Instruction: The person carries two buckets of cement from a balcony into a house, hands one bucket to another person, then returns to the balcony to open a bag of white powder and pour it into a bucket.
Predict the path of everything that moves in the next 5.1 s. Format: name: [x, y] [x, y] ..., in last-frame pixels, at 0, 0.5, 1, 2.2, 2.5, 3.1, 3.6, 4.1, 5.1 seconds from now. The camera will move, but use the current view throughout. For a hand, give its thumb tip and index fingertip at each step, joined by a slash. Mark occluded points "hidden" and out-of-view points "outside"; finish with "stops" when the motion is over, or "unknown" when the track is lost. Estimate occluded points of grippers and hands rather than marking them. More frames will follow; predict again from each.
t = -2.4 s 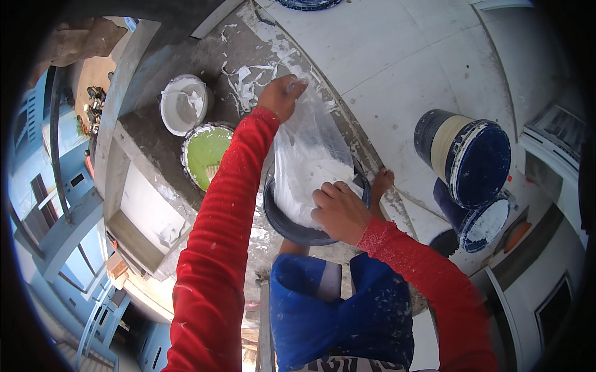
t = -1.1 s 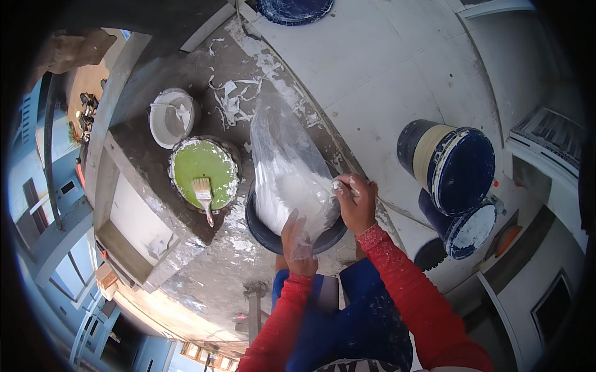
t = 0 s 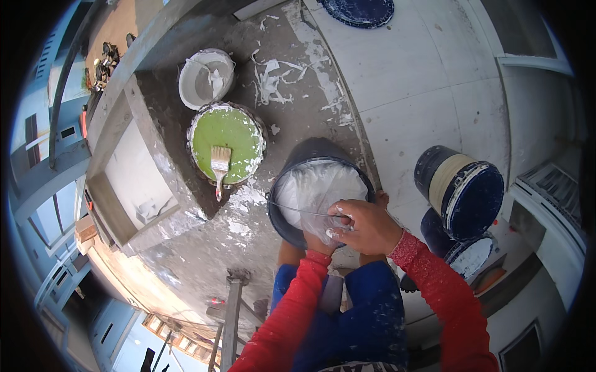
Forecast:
dark blue bucket with wire handle: [319, 195] [319, 195] [319, 195] [319, 195] [319, 195] [319, 195] [316, 195] [327, 190] [339, 154]
clear plastic bag of white material: [319, 195] [319, 194] [316, 194] [315, 193] [312, 194] [316, 201] [323, 200] [339, 191] [360, 178]
left hand: [330, 221]/[326, 207] [322, 219]/[323, 211] [304, 246]/[314, 233] [334, 246]/[327, 233] [325, 251]/[323, 245] [321, 267]/[319, 259] [275, 237]/[276, 230] [290, 231]/[287, 235] [276, 136]/[281, 151]
right hand: [335, 230]/[334, 214] [333, 257]/[329, 234] [334, 241]/[326, 227] [339, 241]/[333, 225] [330, 242]/[310, 229] [330, 259]/[322, 253] [331, 269]/[334, 260] [340, 265]/[345, 255] [365, 235]/[364, 225]

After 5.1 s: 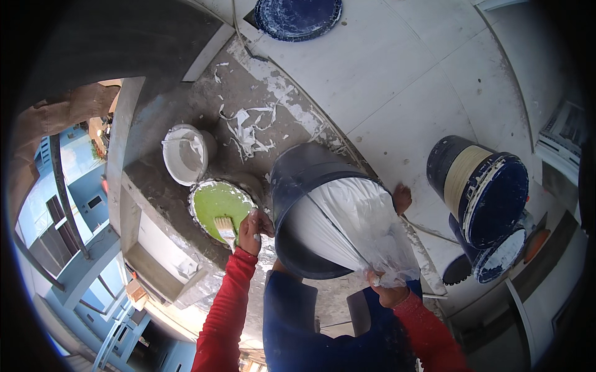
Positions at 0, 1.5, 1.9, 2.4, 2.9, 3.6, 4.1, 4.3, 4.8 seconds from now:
dark blue bucket with wire handle: [324, 206] [327, 201] [340, 215] [370, 242] [401, 248] [405, 258] [411, 262] [417, 268] [415, 267]
clear plastic bag of white material: [352, 226] [361, 220] [382, 239] [439, 275] [480, 271] [488, 266] [499, 268] [502, 269] [509, 265]
left hand: [255, 209]/[267, 217] [269, 182]/[279, 181] [283, 195]/[288, 196] [293, 224]/[292, 238] [310, 245]/[309, 257] [314, 268]/[311, 279] [318, 278]/[317, 285] [333, 290]/[331, 298] [339, 296]/[327, 298]
right hand: [366, 284]/[362, 276] [346, 300]/[346, 293] [354, 311]/[355, 299] [417, 333]/[414, 323] [454, 334]/[446, 326] [469, 324]/[460, 316] [479, 324]/[470, 316] [482, 322]/[473, 313] [485, 318]/[478, 309]

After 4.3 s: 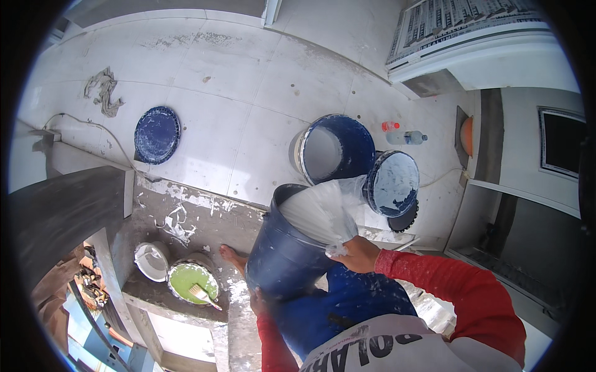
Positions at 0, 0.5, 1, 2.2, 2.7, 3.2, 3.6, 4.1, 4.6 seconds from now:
clear plastic bag of white material: [321, 214] [330, 207] [333, 203] [335, 191] [337, 189] [338, 183] [339, 180] stops
left hand: [257, 287]/[267, 294] [263, 288]/[266, 295] [261, 291]/[264, 299] [266, 293]/[266, 300] [266, 293]/[270, 304] [269, 293]/[267, 301] stops
right hand: [331, 253]/[329, 251] [336, 250]/[336, 247] [341, 248]/[343, 242] [340, 237]/[344, 232] [339, 233]/[346, 232] [341, 225]/[346, 223] [341, 221]/[351, 222] [341, 218]/[351, 219] [343, 217]/[350, 215]

